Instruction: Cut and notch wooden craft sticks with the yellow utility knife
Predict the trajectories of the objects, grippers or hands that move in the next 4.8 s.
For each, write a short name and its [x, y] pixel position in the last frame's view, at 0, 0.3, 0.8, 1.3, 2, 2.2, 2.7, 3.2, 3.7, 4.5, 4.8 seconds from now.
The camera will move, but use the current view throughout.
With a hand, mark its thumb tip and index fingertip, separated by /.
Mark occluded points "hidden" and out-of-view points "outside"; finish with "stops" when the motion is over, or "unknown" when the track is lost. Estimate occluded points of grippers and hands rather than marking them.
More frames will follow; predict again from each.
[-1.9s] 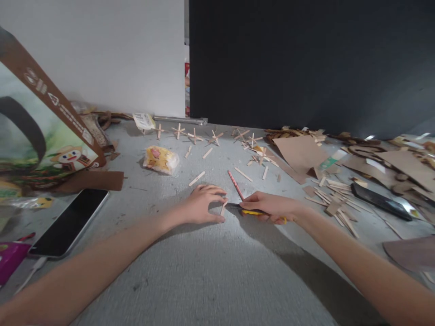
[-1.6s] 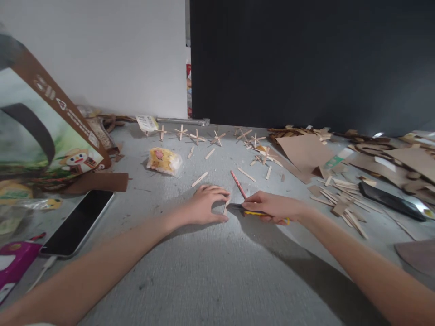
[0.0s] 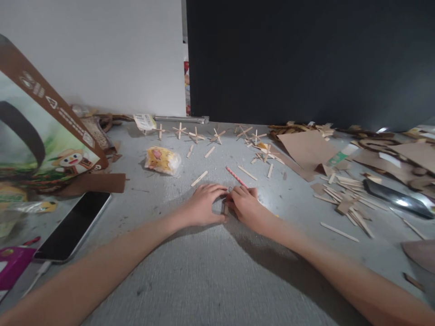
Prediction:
yellow utility knife: hidden hidden hidden [254, 218] [251, 200] [246, 204] [242, 204] [248, 202] [254, 203] [266, 201] [265, 204]
short wooden craft stick: [224, 206] [224, 207] [224, 207] [226, 205] [224, 191] [230, 194] [227, 192] [224, 190] [231, 208] [235, 199] [233, 200]
left hand: [227, 220]/[232, 196] [227, 220]/[232, 198] [229, 222]/[233, 199] [230, 221]/[232, 197] [232, 204]/[227, 182] [236, 215]/[233, 190] [233, 215]/[233, 189] [226, 202]/[233, 190] [230, 217]/[236, 212] [233, 202]/[235, 204] [234, 198]/[223, 206]
right hand: [231, 202]/[228, 203] [229, 201]/[228, 202] [231, 202]/[229, 205] [240, 187]/[241, 191] [235, 200]/[245, 207] [233, 202]/[232, 203] [232, 205]/[229, 204] [237, 200]/[236, 195] [234, 199]/[236, 202] [245, 198]/[246, 200] [243, 202]/[245, 203]

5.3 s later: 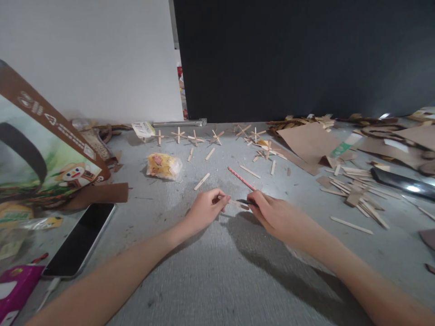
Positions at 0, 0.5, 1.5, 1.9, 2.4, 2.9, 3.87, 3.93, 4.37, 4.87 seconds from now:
yellow utility knife: [250, 205] [248, 209] [254, 195] [256, 196] [249, 197] [244, 198] hidden hidden hidden hidden
left hand: [231, 196]/[225, 207] [231, 195]/[223, 207] [240, 223]/[237, 206] [229, 222]/[232, 205] [235, 223]/[245, 213] [232, 225]/[244, 216] stops
right hand: [250, 207]/[248, 209] [251, 210]/[249, 213] [260, 199]/[254, 198] [264, 199]/[257, 199] [250, 198]/[255, 200] [248, 200]/[251, 200] unknown

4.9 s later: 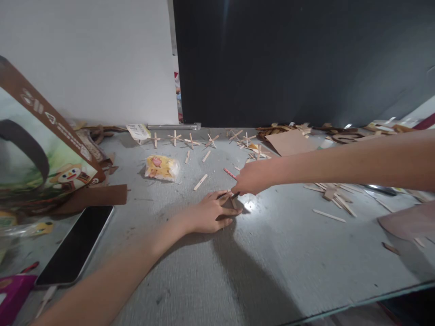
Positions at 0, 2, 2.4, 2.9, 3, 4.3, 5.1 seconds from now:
yellow utility knife: hidden [266, 198] [269, 207] [271, 211] [272, 212] [267, 208] [242, 176]
short wooden craft stick: [235, 203] [235, 204] [233, 203] [235, 202] [236, 202] [235, 203] [224, 192]
left hand: [231, 222]/[242, 212] [232, 221]/[241, 213] [230, 220]/[243, 213] [231, 219]/[245, 212] [231, 219]/[245, 211] [232, 219]/[243, 212] [236, 215]/[231, 209]
right hand: [247, 192]/[241, 194] [243, 209]/[248, 207] [259, 217]/[255, 214] [242, 202]/[251, 211] [241, 204]/[250, 212] [236, 200]/[252, 211] [235, 176]/[239, 181]

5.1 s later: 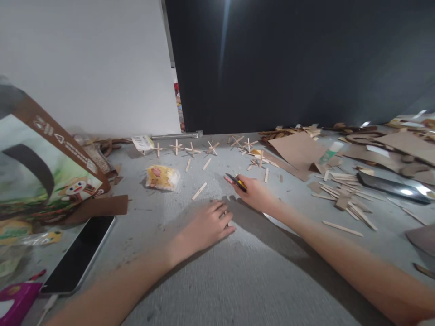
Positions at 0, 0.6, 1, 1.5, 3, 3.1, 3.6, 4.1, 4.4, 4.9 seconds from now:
yellow utility knife: [241, 185] [234, 197] [230, 190] [233, 201] [228, 206] [230, 206] [244, 218] [235, 205] stops
short wooden craft stick: [221, 203] [211, 195] [207, 191] [210, 193] [214, 196] stops
left hand: [234, 226]/[229, 220] [209, 184]/[214, 195] [220, 193]/[216, 196] [223, 199]/[213, 188] [218, 208]/[217, 184] [219, 207]/[214, 182] [223, 205]/[219, 186] [223, 203]/[217, 185] [222, 204]/[218, 187] [220, 206]/[218, 187]
right hand: [234, 185]/[238, 190] [217, 200]/[227, 208] [226, 194]/[225, 194] [227, 203]/[223, 206] [232, 210]/[226, 213] [228, 207]/[226, 214] [222, 203]/[224, 212] [225, 202]/[227, 210] [227, 203]/[227, 211] [230, 206]/[227, 214]

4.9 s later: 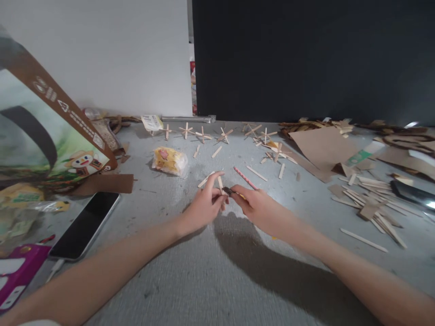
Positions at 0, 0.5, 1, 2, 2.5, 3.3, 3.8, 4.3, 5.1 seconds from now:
yellow utility knife: [239, 197] [234, 195] [234, 195] [245, 214] [245, 210] [239, 192] [235, 190] [233, 195] [233, 198]
left hand: [226, 196]/[226, 176] [226, 192]/[219, 174] [226, 194]/[220, 175] [223, 195]/[223, 179] [229, 193]/[223, 175] [231, 198]/[226, 174] [227, 188]/[218, 171] [225, 194]/[225, 174] [224, 196]/[223, 175]
right hand: [237, 198]/[232, 206] [231, 199]/[227, 201] [231, 198]/[228, 203] [229, 197]/[230, 206] [228, 191]/[234, 200] [228, 193]/[228, 196] [231, 194]/[234, 201] [235, 199]/[232, 205] [234, 204]/[227, 207]

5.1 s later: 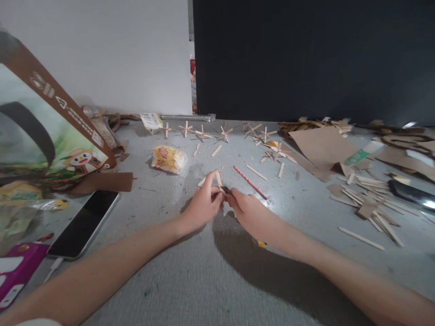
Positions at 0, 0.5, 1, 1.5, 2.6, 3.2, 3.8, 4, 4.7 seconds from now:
yellow utility knife: [232, 197] [231, 194] [232, 194] [233, 194] [231, 194] [232, 194] [246, 211] [248, 214] [250, 213]
right hand: [234, 202]/[226, 206] [234, 201]/[227, 206] [239, 204]/[229, 205] [236, 199]/[231, 207] [234, 201]/[229, 208] [239, 206]/[231, 210] [229, 195]/[236, 206] [226, 195]/[232, 205] [227, 194]/[236, 203]

